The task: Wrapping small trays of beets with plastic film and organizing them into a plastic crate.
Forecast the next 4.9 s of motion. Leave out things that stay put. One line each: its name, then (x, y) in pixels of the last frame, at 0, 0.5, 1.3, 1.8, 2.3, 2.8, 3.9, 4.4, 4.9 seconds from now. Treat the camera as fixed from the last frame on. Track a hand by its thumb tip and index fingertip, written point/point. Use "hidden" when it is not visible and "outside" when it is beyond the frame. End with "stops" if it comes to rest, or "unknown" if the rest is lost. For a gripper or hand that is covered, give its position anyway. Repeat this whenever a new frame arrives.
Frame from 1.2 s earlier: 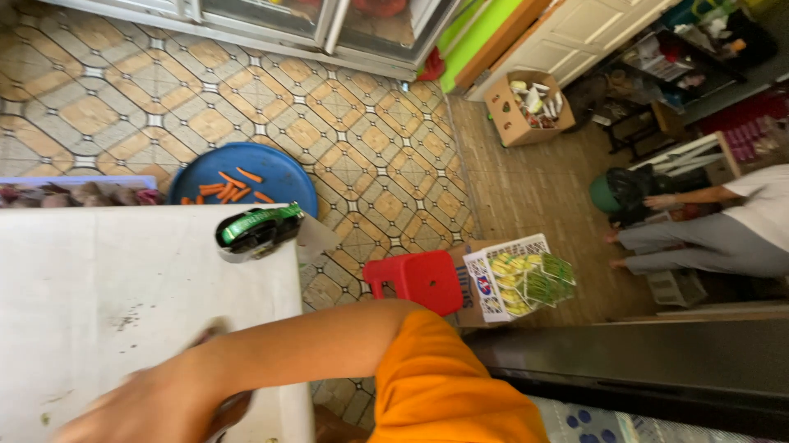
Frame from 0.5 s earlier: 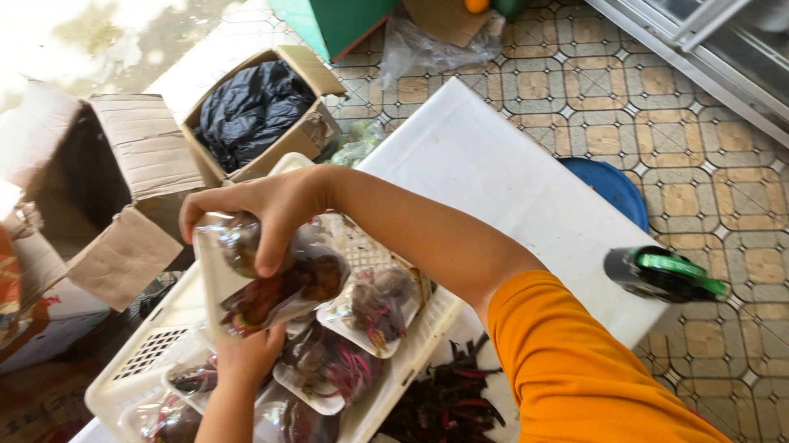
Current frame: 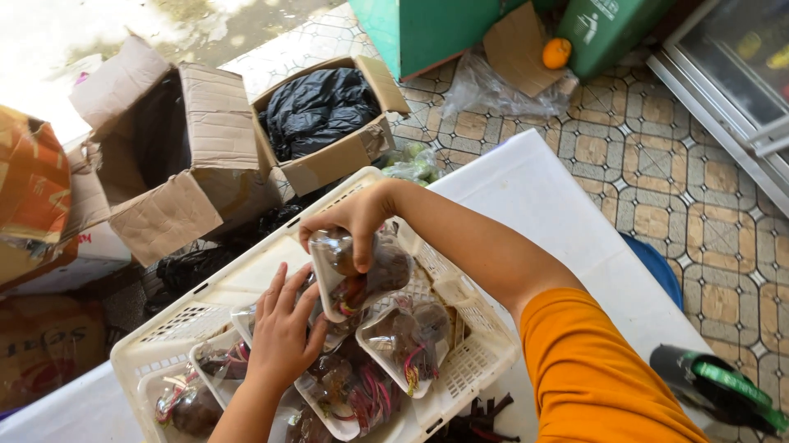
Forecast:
film-wrapped tray of beets: (360, 268) (374, 263) (378, 260) (358, 275) stops
film-wrapped tray of beets: (349, 393) (349, 393) (349, 393) (349, 393) (313, 415) outside outside outside outside
film-wrapped tray of beets: (302, 427) (302, 427) (302, 427) (302, 427) (302, 427) (290, 433) (292, 423) (280, 426) (277, 441)
film-wrapped tray of beets: hidden hidden (240, 441) (240, 441) outside (265, 434) (257, 428) (245, 433) outside
left hand: (327, 316)/(323, 281) (324, 313)/(326, 280) (330, 308)/(322, 278) (324, 311)/(306, 279) outside outside outside outside (307, 436)/(275, 427)
right hand: (362, 272)/(312, 251) (360, 256)/(323, 247) (360, 268)/(356, 227) (324, 293)/(320, 237) outside outside/(247, 432) outside/(259, 438) outside/(246, 431) (364, 398)/(354, 344)

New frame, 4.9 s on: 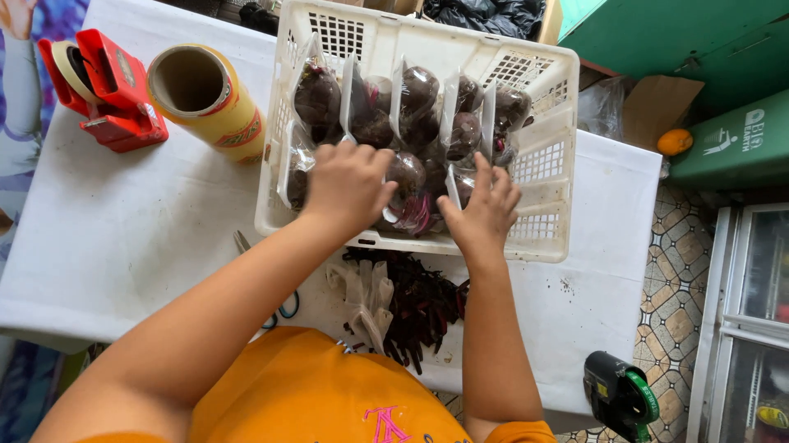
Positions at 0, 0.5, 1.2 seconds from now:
film-wrapped tray of beets: (471, 191) (490, 189) (486, 183)
film-wrapped tray of beets: (406, 192) (422, 194) (431, 190)
left hand: (388, 190)/(379, 161) (423, 181)/(384, 140) (454, 178)/(410, 150)
right hand: (441, 203)/(474, 159) (479, 205)/(500, 168) (479, 199)/(493, 162)

